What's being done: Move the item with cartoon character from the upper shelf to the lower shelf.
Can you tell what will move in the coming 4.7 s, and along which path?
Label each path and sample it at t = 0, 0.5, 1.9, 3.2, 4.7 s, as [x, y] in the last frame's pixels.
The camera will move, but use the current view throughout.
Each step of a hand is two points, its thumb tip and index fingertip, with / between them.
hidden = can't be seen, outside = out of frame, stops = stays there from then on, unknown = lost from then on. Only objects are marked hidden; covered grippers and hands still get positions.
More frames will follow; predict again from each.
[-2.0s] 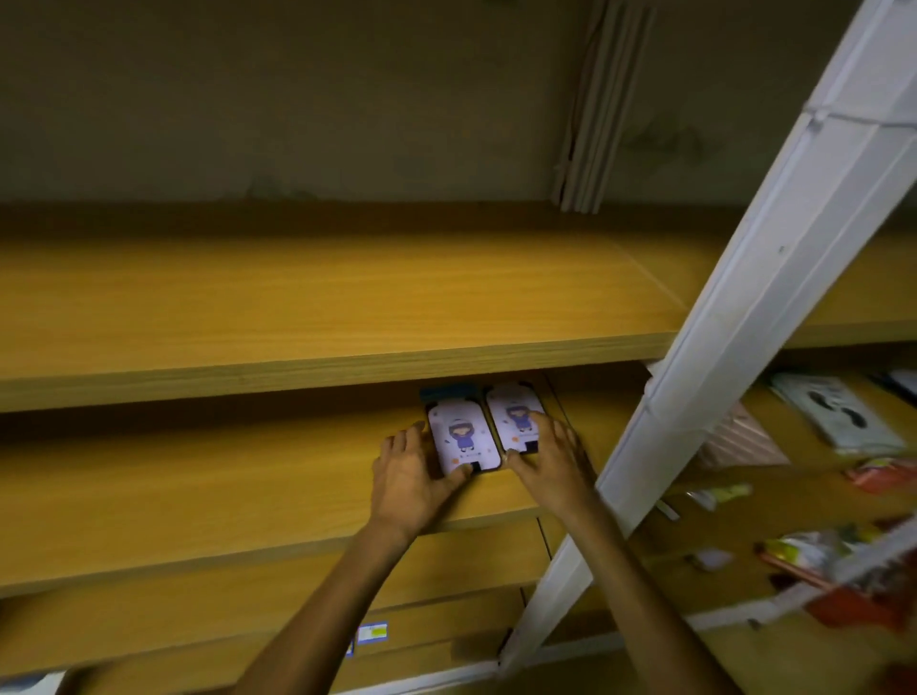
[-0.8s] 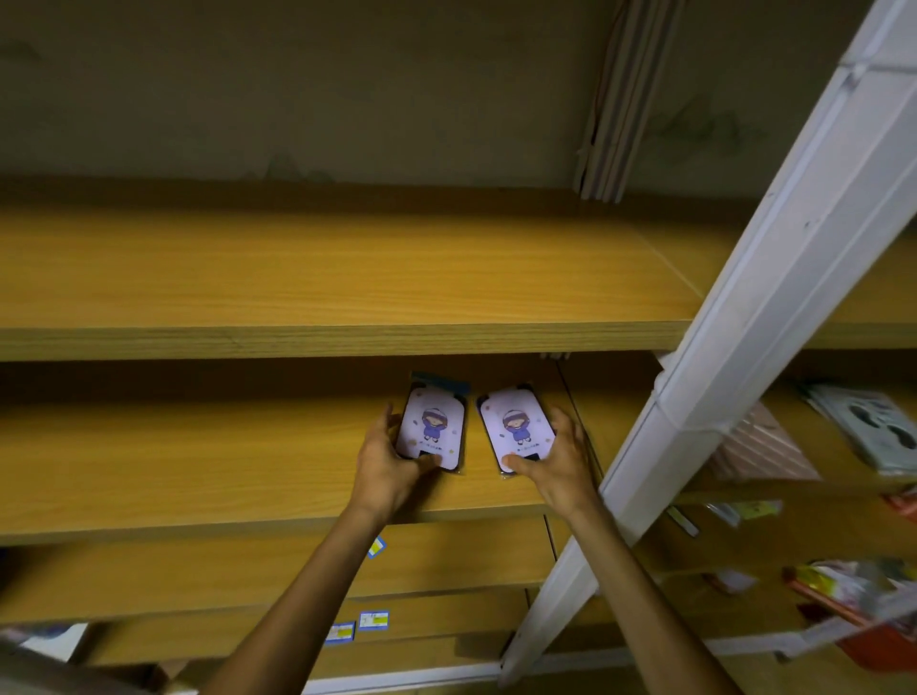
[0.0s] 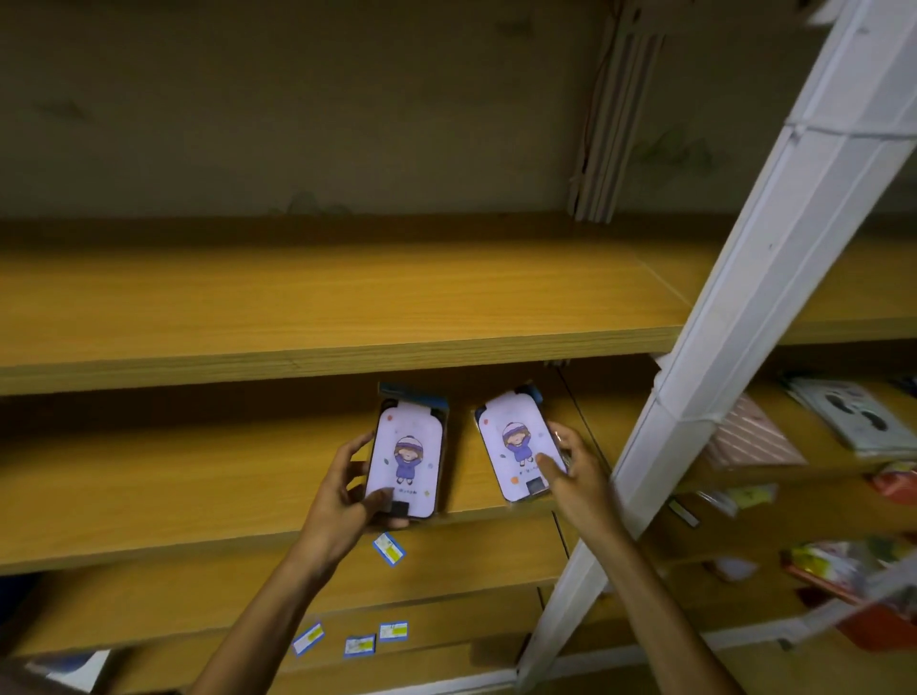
purple cartoon girl packet: [407, 456] [468, 521] outside outside outside
purple cartoon girl packet: [519, 444] [615, 555] outside outside hidden
left hand: [395, 496]/[377, 436] [443, 566]/[440, 487] outside outside outside
right hand: [543, 456]/[547, 429] [644, 590]/[665, 552] outside outside outside

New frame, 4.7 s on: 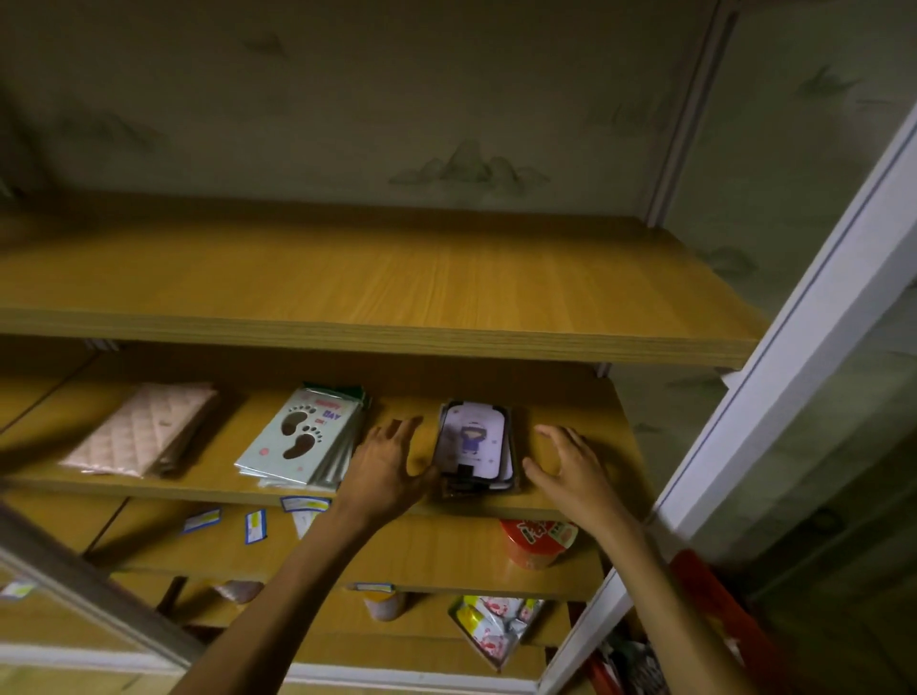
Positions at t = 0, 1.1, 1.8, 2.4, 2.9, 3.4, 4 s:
stack of purple cartoon packets: [476, 450] [481, 441] [485, 432] [494, 422] [493, 424] [492, 420] [497, 428]
left hand: [443, 465]/[418, 414] [488, 472]/[468, 460] [485, 477]/[477, 440] [493, 468]/[468, 406] [494, 465]/[473, 409] [492, 456]/[476, 412] [502, 450]/[483, 435]
right hand: [523, 457]/[533, 423] [486, 460]/[509, 428] [471, 459]/[515, 431] [484, 455]/[527, 427] [483, 453]/[516, 427] [494, 441]/[532, 416] [502, 439]/[531, 430]

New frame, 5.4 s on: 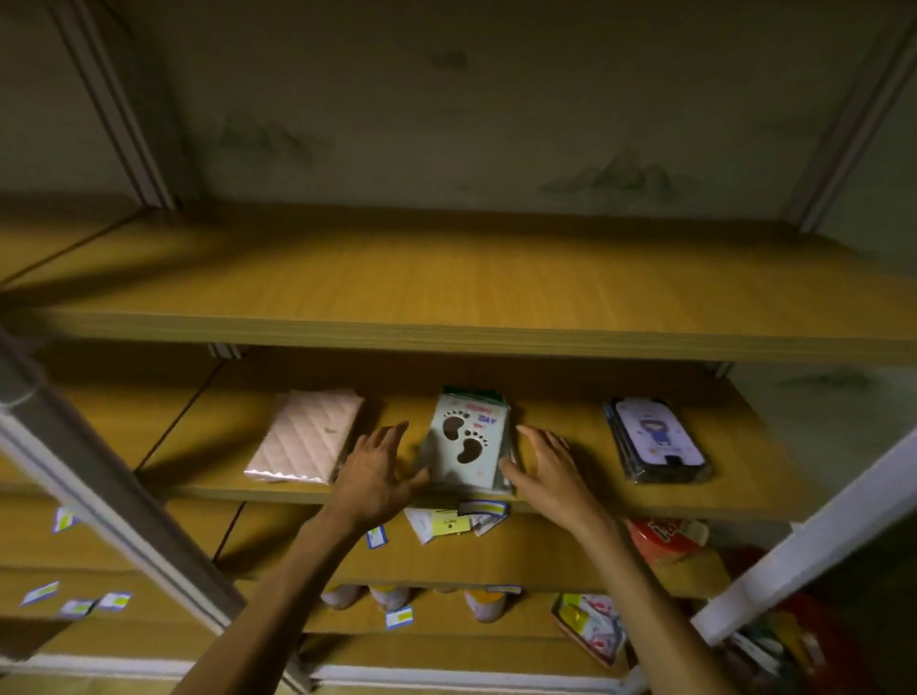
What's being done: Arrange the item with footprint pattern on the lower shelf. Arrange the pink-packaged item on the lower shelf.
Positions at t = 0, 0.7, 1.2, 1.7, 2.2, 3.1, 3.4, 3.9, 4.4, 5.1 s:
stack of footprint pattern packets: [467, 440] [473, 437] [477, 432] [475, 416] [484, 414] [487, 425] [487, 428] [488, 432] [499, 436] [499, 436]
left hand: [435, 468]/[404, 418] [468, 466]/[443, 429] [466, 472]/[455, 431] [467, 463]/[443, 394] [481, 455]/[448, 396] [477, 446]/[466, 426] [482, 448]/[464, 451] [477, 445]/[447, 413] [353, 439]/[341, 392] [268, 452]/[266, 420]
right hand: [498, 459]/[518, 420] [478, 472]/[515, 425] [479, 477]/[508, 431] [480, 439]/[525, 399] [479, 443]/[526, 410] [497, 439]/[521, 421] [499, 439]/[523, 427] [502, 432]/[529, 415] [400, 442]/[417, 404] [305, 448]/[359, 420]

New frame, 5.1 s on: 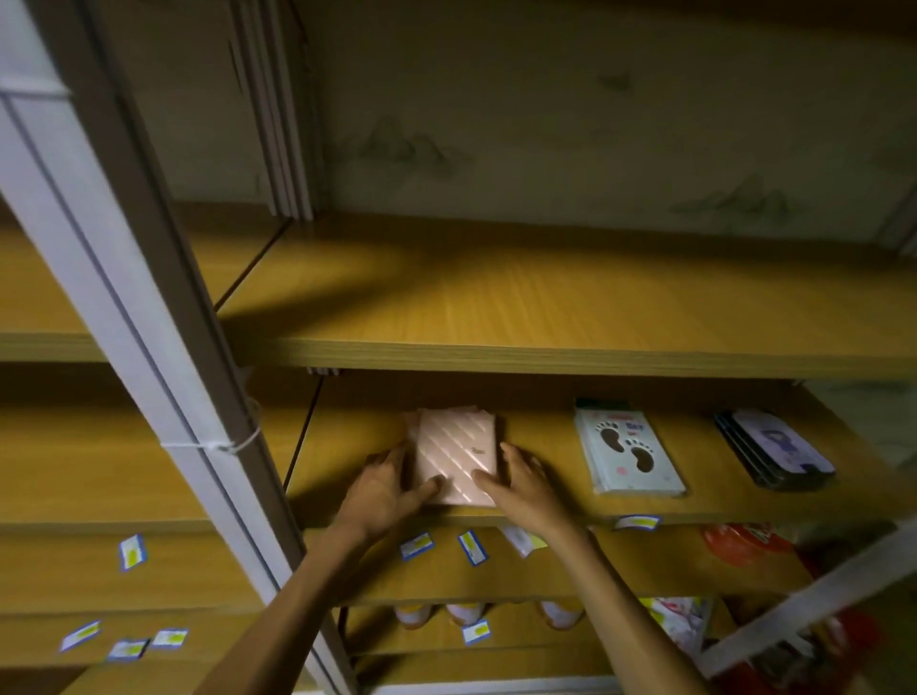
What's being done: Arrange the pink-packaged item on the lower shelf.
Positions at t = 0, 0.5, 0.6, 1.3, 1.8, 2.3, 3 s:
stack of pink quilted packets: [456, 454] [459, 449] [460, 451] [473, 436] [475, 430] [467, 437] [462, 445]
left hand: [449, 477]/[411, 443] [457, 489]/[425, 440] [459, 491]/[434, 451] [466, 479]/[428, 408] [466, 474]/[440, 411] [465, 473]/[442, 449] [454, 464]/[432, 448]
right hand: [473, 471]/[504, 438] [466, 482]/[494, 432] [467, 482]/[505, 432] [473, 467]/[528, 426] [478, 460]/[521, 431] [473, 452]/[511, 431] [469, 455]/[503, 438]

